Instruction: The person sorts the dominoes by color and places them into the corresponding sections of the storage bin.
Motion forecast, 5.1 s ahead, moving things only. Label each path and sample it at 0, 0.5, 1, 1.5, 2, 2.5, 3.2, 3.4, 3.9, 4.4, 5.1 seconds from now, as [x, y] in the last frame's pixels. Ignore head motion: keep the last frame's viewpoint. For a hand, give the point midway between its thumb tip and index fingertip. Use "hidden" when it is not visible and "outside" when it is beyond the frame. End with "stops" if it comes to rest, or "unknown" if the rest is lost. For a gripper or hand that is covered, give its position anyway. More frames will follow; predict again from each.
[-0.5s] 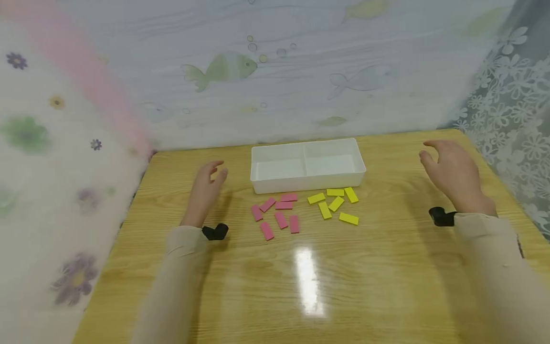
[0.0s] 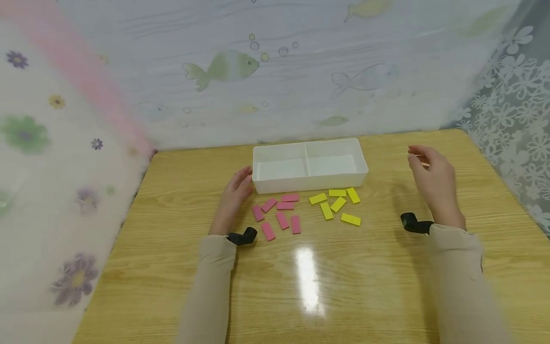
yellow domino: [327, 210] [327, 210] [327, 210] [327, 210] [322, 210] [320, 214] [317, 212] [318, 211] [317, 205] [319, 195] [324, 191]
right hand: [407, 151] [380, 158] [348, 181] [330, 198] [319, 208] [319, 210] [318, 214] [319, 213] [315, 207] [317, 194] [326, 189]

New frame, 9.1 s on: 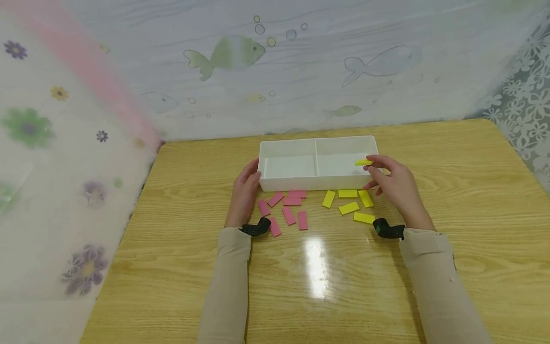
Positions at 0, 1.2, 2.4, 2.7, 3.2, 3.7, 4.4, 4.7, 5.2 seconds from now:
right hand: [364, 161] [363, 161] [348, 178] [352, 188] [346, 193] [343, 199] [343, 203] [345, 201] [342, 198]

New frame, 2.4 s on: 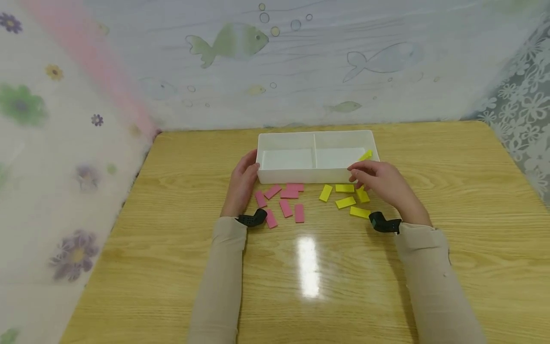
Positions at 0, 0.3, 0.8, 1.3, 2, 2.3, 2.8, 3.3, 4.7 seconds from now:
right hand: [347, 173] [350, 183] [344, 188] [340, 194] [340, 197] [343, 195] [340, 192] [338, 190] [341, 173]

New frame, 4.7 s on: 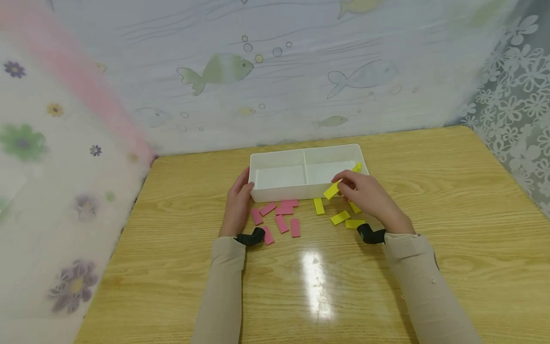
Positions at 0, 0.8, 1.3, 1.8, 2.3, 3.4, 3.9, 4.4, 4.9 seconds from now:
yellow domino: [333, 190] [339, 179] [341, 174] [341, 171] [340, 169] stops
right hand: [332, 185] [342, 174] stops

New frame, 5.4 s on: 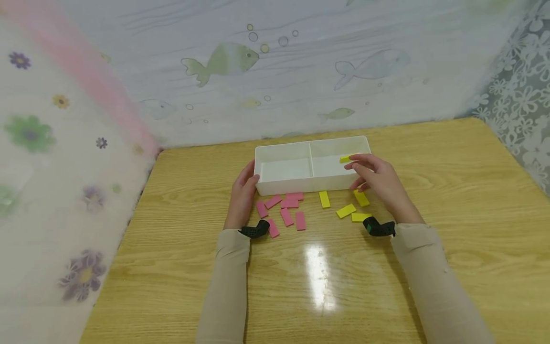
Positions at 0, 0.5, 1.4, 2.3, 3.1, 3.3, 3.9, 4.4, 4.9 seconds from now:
yellow domino: [324, 199] [324, 199] [324, 199] [323, 202] [325, 203] [323, 204] [323, 198] [328, 192] [335, 179]
right hand: [349, 162] [346, 166] [325, 193] [318, 206] [322, 201] [318, 201] [318, 196] [321, 190] [329, 175]

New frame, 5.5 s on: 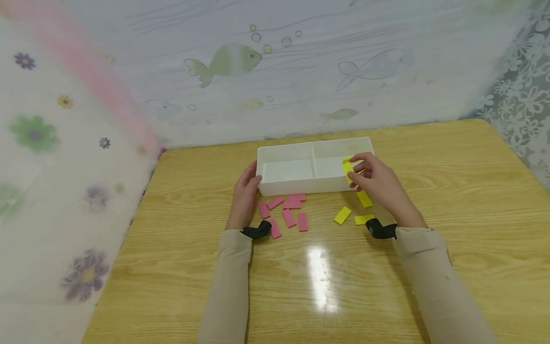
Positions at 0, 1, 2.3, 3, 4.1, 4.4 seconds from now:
yellow domino: [349, 172] [354, 167] [360, 161] stops
right hand: [345, 168] [355, 165] [360, 161] stops

